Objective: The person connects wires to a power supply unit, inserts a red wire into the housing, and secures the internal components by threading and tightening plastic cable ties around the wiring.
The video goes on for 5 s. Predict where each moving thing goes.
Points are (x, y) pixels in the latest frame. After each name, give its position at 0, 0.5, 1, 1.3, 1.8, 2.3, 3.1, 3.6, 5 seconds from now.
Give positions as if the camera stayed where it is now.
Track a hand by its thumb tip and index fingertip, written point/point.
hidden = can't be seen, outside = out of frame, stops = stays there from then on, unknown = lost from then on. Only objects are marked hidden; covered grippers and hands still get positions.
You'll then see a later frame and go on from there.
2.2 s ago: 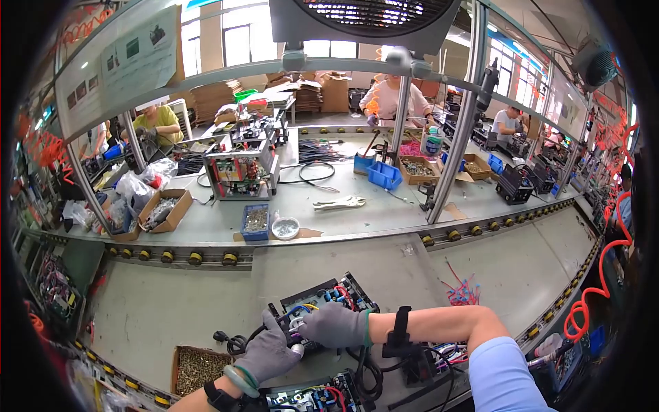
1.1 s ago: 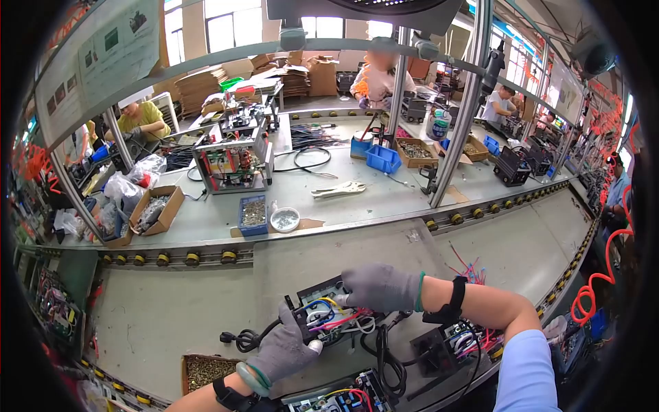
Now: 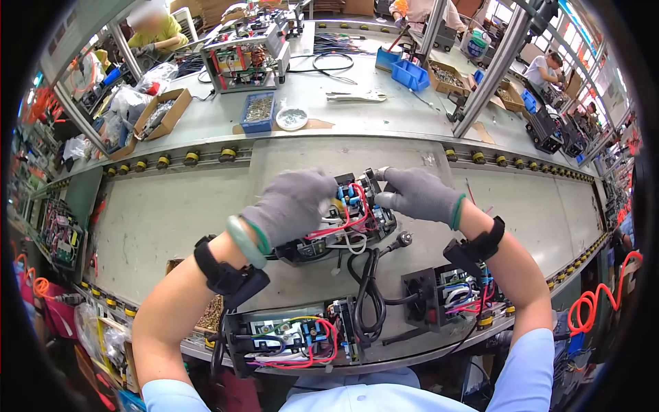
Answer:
left hand: (323, 200)/(326, 196) (283, 171)/(281, 162) (221, 384)/(220, 377) (267, 402)/(271, 396) (407, 378)/(414, 369) (399, 375)/(406, 363) (395, 371)/(403, 358) (398, 370)/(406, 364) (425, 384)/(430, 367)
right hand: (380, 198)/(382, 177) (494, 257)/(479, 230) (397, 396)/(387, 381) (390, 380)/(379, 365) (501, 377)/(499, 371) (471, 371)/(475, 371) (470, 367)/(473, 366) (473, 372)/(475, 371) (423, 375)/(421, 364)

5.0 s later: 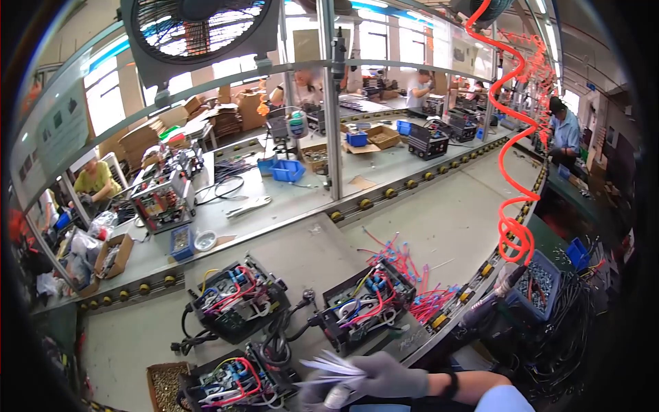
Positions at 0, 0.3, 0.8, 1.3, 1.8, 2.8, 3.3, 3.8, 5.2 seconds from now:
bundle of white cable ties: (338, 369) outside outside outside (286, 408) (276, 392) (262, 402) (265, 389) outside
white cable tie: hidden hidden hidden hidden (256, 407) (231, 395) hidden hidden hidden
left hand: (344, 386)/(341, 370) outside outside outside outside (237, 397)/(226, 382) (241, 399)/(240, 396) unknown
right hand: (348, 382)/(340, 374) outside outside outside outside (275, 407)/(266, 399) outside/(253, 411) (252, 406)/(253, 406) outside

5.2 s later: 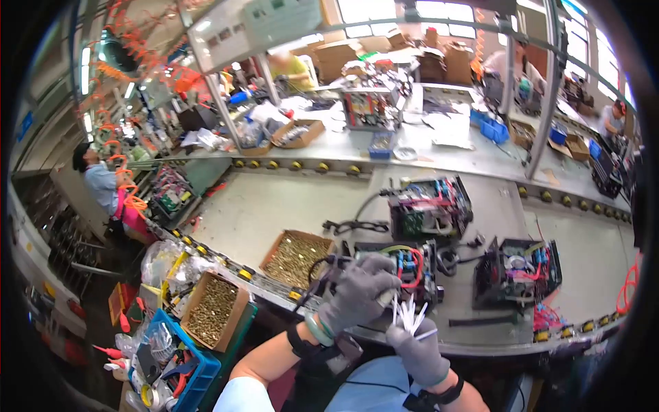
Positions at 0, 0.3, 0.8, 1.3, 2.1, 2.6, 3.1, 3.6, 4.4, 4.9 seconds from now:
bundle of white cable ties: (410, 318) (458, 332) (442, 335) (447, 329) (441, 327) (435, 327) (437, 305) (454, 311) (439, 302) (434, 293)
white cable tie: hidden hidden hidden (418, 352) (418, 322) (410, 323) (414, 315) (418, 307) (416, 306) hidden
left hand: (393, 293)/(397, 282) (383, 338)/(380, 320) (422, 342)/(424, 338) (421, 333)/(424, 336) (412, 303)/(414, 286) (415, 296)/(417, 285) (412, 297)/(413, 284) (415, 303)/(417, 294) (413, 302)/(420, 297) (414, 303)/(422, 298)
right hand: (391, 332)/(389, 337) (447, 345)/(440, 347) (427, 346)/(422, 347) (432, 340)/(429, 323) (434, 332)/(433, 321) (419, 334)/(411, 347) (411, 304)/(406, 302) (427, 319)/(421, 312) (417, 305)/(413, 306) (424, 303)/(413, 310)

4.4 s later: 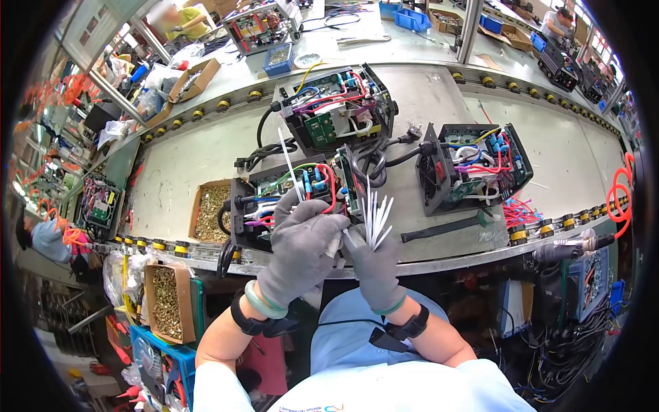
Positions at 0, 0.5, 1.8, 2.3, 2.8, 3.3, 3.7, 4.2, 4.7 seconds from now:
bundle of white cable ties: (375, 222) (362, 215) (423, 293) (385, 291) (417, 259) (413, 254) (401, 279) (361, 257) (335, 267)
white cable tie: (346, 234) hidden (377, 243) stops
white cable tie: hidden hidden (402, 286) (362, 301) (362, 255) (367, 250) (352, 280) (326, 258) hidden
left hand: (337, 232)/(343, 224) (338, 234)/(346, 226) (391, 274)/(394, 270) (348, 287)/(353, 282) (305, 262)/(288, 249) (339, 253)/(317, 251) (309, 254)/(315, 262) (306, 250)/(316, 260) (309, 255)/(312, 246)
right hand: (346, 233)/(343, 235) (351, 232)/(342, 242) (418, 300)/(406, 303) (383, 305)/(376, 307) (409, 269)/(418, 275) (405, 263)/(411, 269) (393, 291)/(392, 297) (355, 270)/(351, 278) (339, 275)/(342, 267)

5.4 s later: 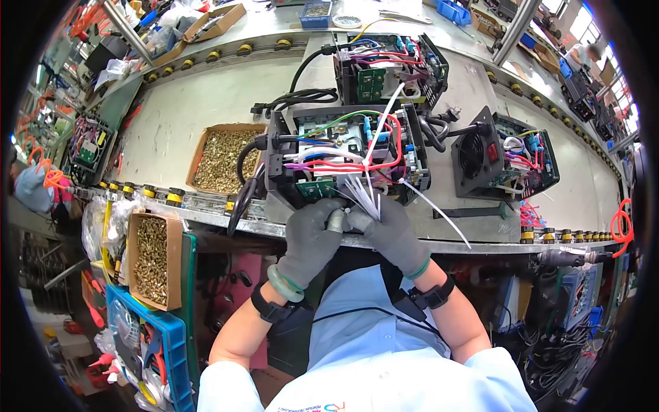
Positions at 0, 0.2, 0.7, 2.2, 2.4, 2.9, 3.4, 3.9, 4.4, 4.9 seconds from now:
bundle of white cable ties: (366, 198) (366, 197) (332, 231) (352, 222) (346, 230) (371, 223) (426, 240) (419, 254) (422, 295) (460, 131)
white cable tie: hidden hidden (326, 210) hidden hidden hidden (385, 226) (385, 226) hidden hidden
white cable tie: hidden hidden hidden hidden hidden hidden hidden hidden (311, 232) (279, 125)
left hand: (339, 212)/(343, 205) (340, 212)/(343, 206) (343, 234)/(338, 218) (339, 224)/(341, 209) (342, 226)/(344, 212) (343, 236)/(352, 220) (351, 244)/(345, 219) (388, 246)/(392, 245) (273, 213)/(288, 210) (249, 95)/(264, 99)
right hand: (351, 218)/(348, 196) (348, 219)/(347, 194) (350, 231)/(348, 211) (354, 240)/(361, 244) (357, 237)/(360, 228) (369, 239)/(376, 238) (423, 259)/(407, 264) (413, 273)/(399, 280) (353, 284)/(343, 265) (322, 161)/(299, 184)

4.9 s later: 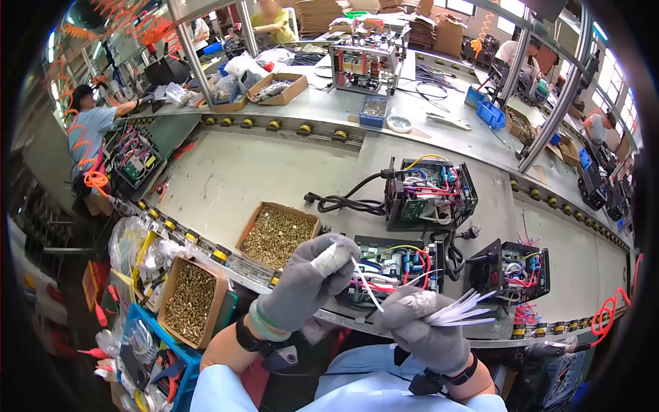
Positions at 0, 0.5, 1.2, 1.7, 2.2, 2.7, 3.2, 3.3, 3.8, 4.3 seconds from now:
bundle of white cable ties: (457, 312) (339, 351) (316, 301) (343, 257) (383, 223) (356, 225) (333, 254) (346, 239) (344, 242) (394, 224)
white cable tie: (367, 284) (355, 276) (346, 250) (351, 246) (356, 242) hidden hidden hidden (338, 267) hidden
left hand: (344, 248)/(354, 254) (324, 223)/(327, 219) (347, 220)/(353, 244) (353, 260)/(354, 243) (348, 247)/(347, 241) (342, 249)/(348, 241) (345, 262)/(354, 248) (343, 257)/(357, 247) (348, 255)/(353, 247) (317, 211)/(320, 206)
right hand: (392, 318)/(375, 323) (358, 323)/(358, 313) (340, 290)/(341, 282) (363, 253)/(359, 243) (356, 249)/(362, 240) (353, 247)/(359, 240) (360, 255)/(363, 247) (356, 249)/(364, 243) (356, 254)/(357, 234) (388, 245)/(375, 243)

